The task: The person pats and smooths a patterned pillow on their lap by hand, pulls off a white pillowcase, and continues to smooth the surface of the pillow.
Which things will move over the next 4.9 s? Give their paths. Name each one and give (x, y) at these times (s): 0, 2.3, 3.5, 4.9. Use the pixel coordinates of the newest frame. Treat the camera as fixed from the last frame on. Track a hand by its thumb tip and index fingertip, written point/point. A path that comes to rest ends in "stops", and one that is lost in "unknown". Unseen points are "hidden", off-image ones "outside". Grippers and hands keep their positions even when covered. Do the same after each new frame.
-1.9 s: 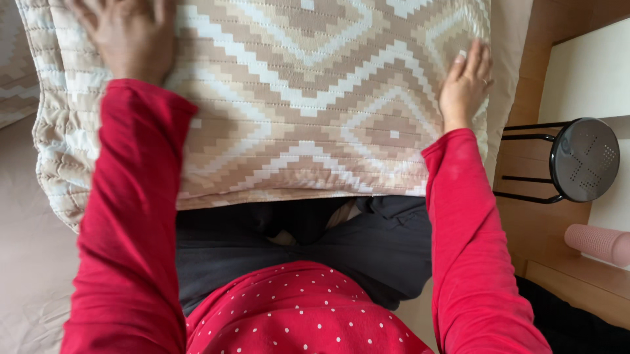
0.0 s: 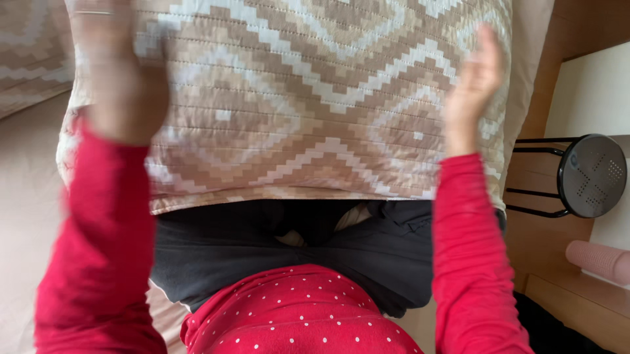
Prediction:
beige patterned pillow: (300, 84) (294, 65) (297, 67) (301, 73)
left hand: (154, 37)/outside outside (228, 4)/outside (196, 32)/outside
right hand: (474, 50)/(484, 24) (464, 0)/outside (400, 10)/outside (474, 69)/(486, 48)

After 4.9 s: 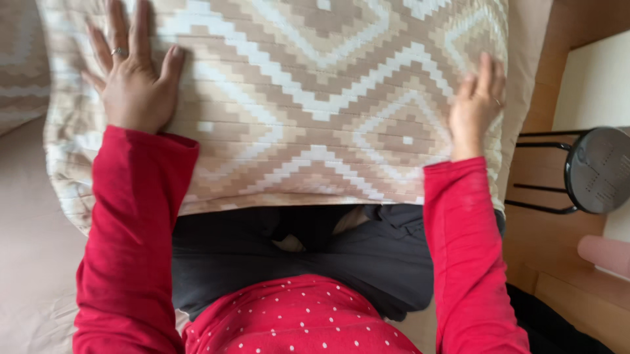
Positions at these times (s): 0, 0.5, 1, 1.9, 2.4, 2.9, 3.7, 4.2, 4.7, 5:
beige patterned pillow: (290, 84) (284, 84) (287, 83) (295, 99) (292, 98) (291, 102) (289, 98) (289, 88) (288, 79) (285, 69)
left hand: (180, 48)/outside (145, 48)/outside (188, 10)/outside (316, 79)/(310, 39) (120, 73)/(96, 45) (301, 129)/(297, 87) (106, 104)/(55, 53) (272, 17)/outside outside outside
right hand: (474, 72)/(486, 50) (269, 23)/outside outside (302, 89)/(319, 52) (511, 112)/(495, 121) (297, 129)/(304, 98) (465, 86)/(481, 60) (294, 16)/outside (484, 46)/(496, 36) (504, 58)/(512, 54)

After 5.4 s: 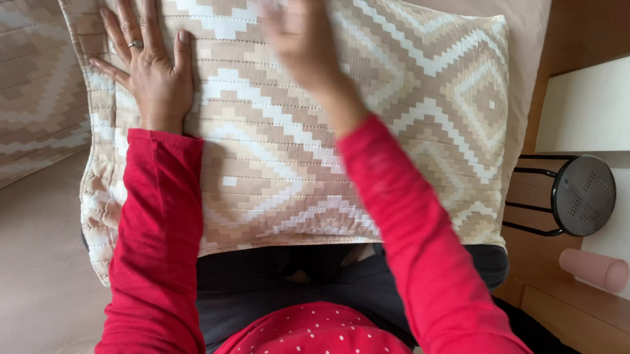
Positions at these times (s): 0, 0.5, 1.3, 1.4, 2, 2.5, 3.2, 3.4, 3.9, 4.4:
beige patterned pillow: (295, 118) (303, 117) (306, 119) (300, 114) (296, 125) (308, 136) (310, 127) (307, 134) (302, 160) (314, 151)
left hand: (187, 26)/outside (193, 35)/outside (187, 29)/outside (248, 65)/(226, 9) (314, 72)/(304, 29) (164, 73)/(136, 39) (167, 65)/(135, 37) (146, 61)/(111, 42) (324, 168)/(309, 130) (169, 199)/(126, 164)

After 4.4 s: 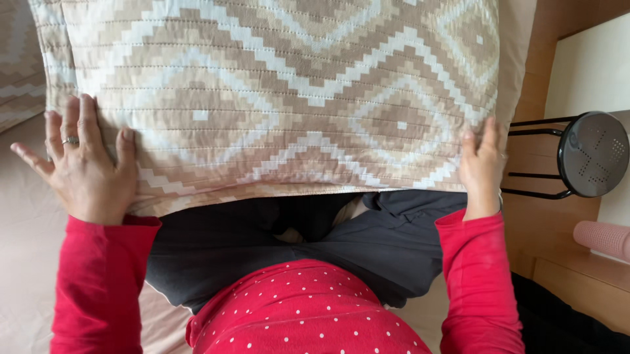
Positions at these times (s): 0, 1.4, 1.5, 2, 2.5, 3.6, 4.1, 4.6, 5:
beige patterned pillow: (281, 79) (270, 56) (271, 57) (281, 58) (285, 61) (281, 68) (269, 63) (275, 59) (273, 63)
left hand: (128, 123)/(83, 90) (260, 11)/outside outside outside (150, 24)/outside (104, 16)/outside outside outside outside
right hand: (471, 127)/(495, 109) (262, 34)/outside (255, 23)/outside (446, 14)/outside (486, 54)/(499, 38) (494, 61)/(500, 57) (208, 25)/outside outside (474, 32)/(489, 22)

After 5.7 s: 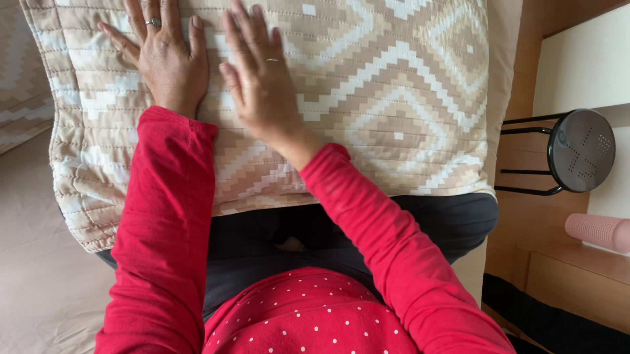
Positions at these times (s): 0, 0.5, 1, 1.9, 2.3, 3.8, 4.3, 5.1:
beige patterned pillow: (271, 88) (273, 85) (278, 85) (283, 96) (280, 93) (281, 84) (276, 71) (289, 86)
left hand: (194, 12)/outside (193, 13)/outside (192, 22)/outside (151, 89)/(107, 56) (223, 61)/(209, 7) unknown
right hand: (235, 58)/(236, 13) (368, 35)/(384, 5) (482, 70)/(498, 60) (492, 78)/(506, 68) (351, 54)/(357, 14) outside outside (509, 37)/(520, 14)

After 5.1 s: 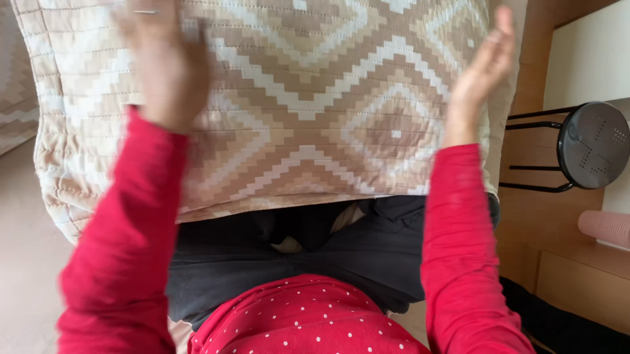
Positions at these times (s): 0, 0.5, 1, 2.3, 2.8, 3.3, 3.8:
left hand: (193, 14)/outside (251, 41)/outside (55, 91)/(46, 80) (196, 48)/(150, 4) (179, 25)/outside (176, 29)/outside (174, 36)/outside
right hand: (498, 32)/(509, 8) (323, 31)/outside (490, 73)/(498, 73) (335, 61)/(322, 28) (333, 3)/outside (500, 74)/(502, 63) (309, 94)/(309, 59)

